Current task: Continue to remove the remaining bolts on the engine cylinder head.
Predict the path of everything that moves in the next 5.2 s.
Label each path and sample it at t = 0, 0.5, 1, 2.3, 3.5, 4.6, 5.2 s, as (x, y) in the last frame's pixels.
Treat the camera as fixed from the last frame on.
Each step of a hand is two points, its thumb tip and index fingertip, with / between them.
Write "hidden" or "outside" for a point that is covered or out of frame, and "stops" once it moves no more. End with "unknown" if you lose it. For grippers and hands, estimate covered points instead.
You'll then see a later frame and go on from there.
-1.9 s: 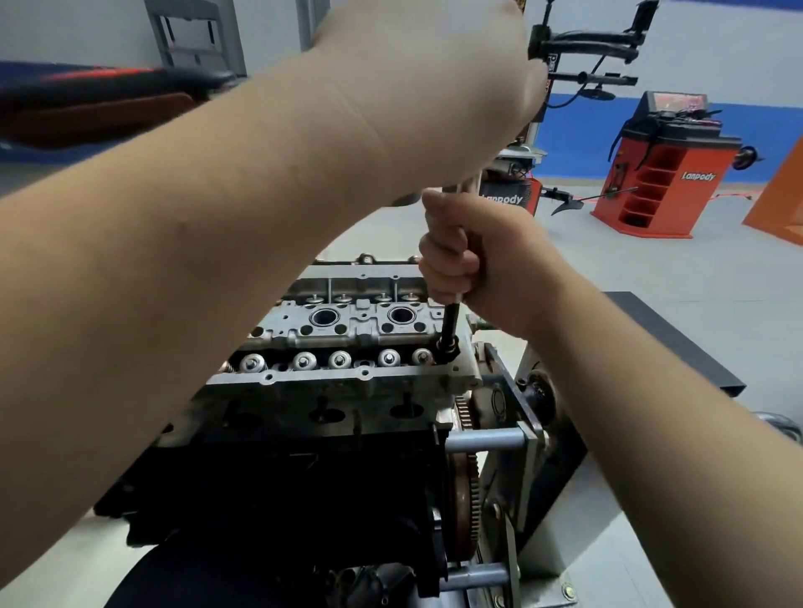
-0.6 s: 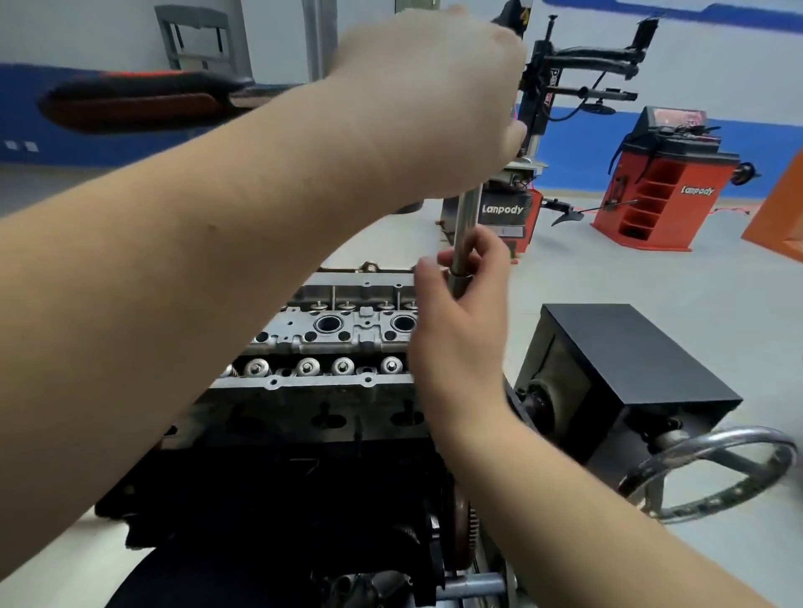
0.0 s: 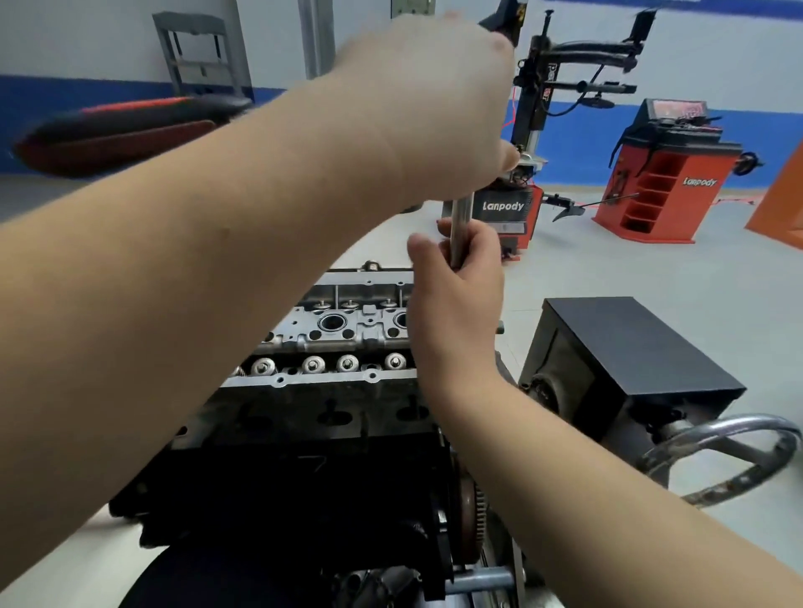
chrome extension bar with socket bit: hidden hidden hidden (245, 73) hidden outside outside
long dark cylinder head bolt: hidden hidden hidden (493, 225) hidden hidden outside

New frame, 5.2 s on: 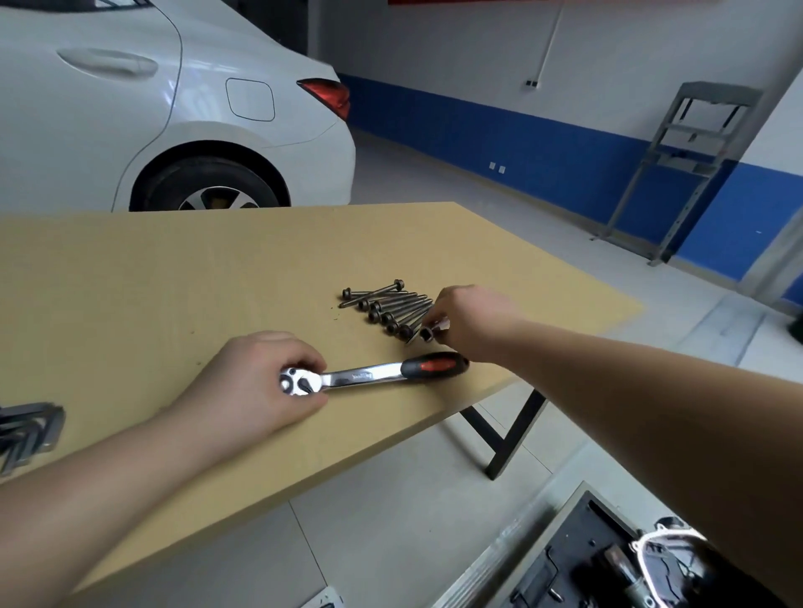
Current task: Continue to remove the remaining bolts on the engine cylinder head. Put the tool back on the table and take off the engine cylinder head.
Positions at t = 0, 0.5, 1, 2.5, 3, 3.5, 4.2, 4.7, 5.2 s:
ratchet wrench with red and black handle: (374, 374) (388, 366) (399, 359) hidden hidden hidden hidden hidden hidden
chrome extension bar with socket bit: (439, 330) (398, 355) (413, 342) (413, 342) hidden hidden hidden hidden hidden
long dark cylinder head bolt: (433, 331) (412, 330) (430, 301) (471, 319) hidden hidden hidden hidden hidden
left hand: (321, 400)/(325, 376) (355, 374)/(351, 367) (367, 372)/(363, 341) unknown
right hand: (435, 331)/(420, 323) (405, 339)/(381, 337) (430, 275)/(423, 259) (598, 430)/(583, 423) unknown

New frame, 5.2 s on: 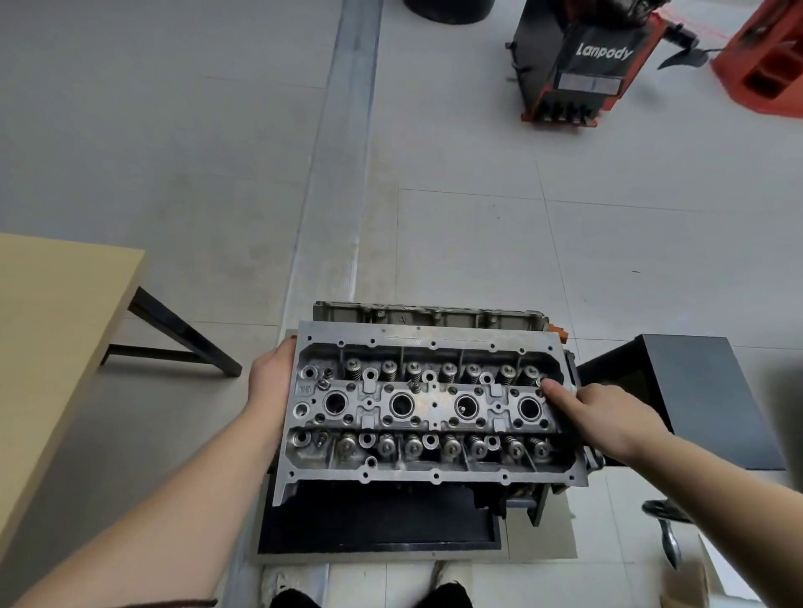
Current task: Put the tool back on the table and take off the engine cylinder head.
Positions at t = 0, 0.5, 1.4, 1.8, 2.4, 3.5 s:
aluminium engine cylinder head: (433, 404) (427, 454) outside outside (374, 561) (379, 506)
left hand: (295, 343)/(304, 357) (255, 374)/(265, 394) outside unknown
right hand: (542, 383)/(584, 428) (566, 446)/(629, 490) outside outside (438, 552)/(468, 574) (434, 524)/(447, 533)

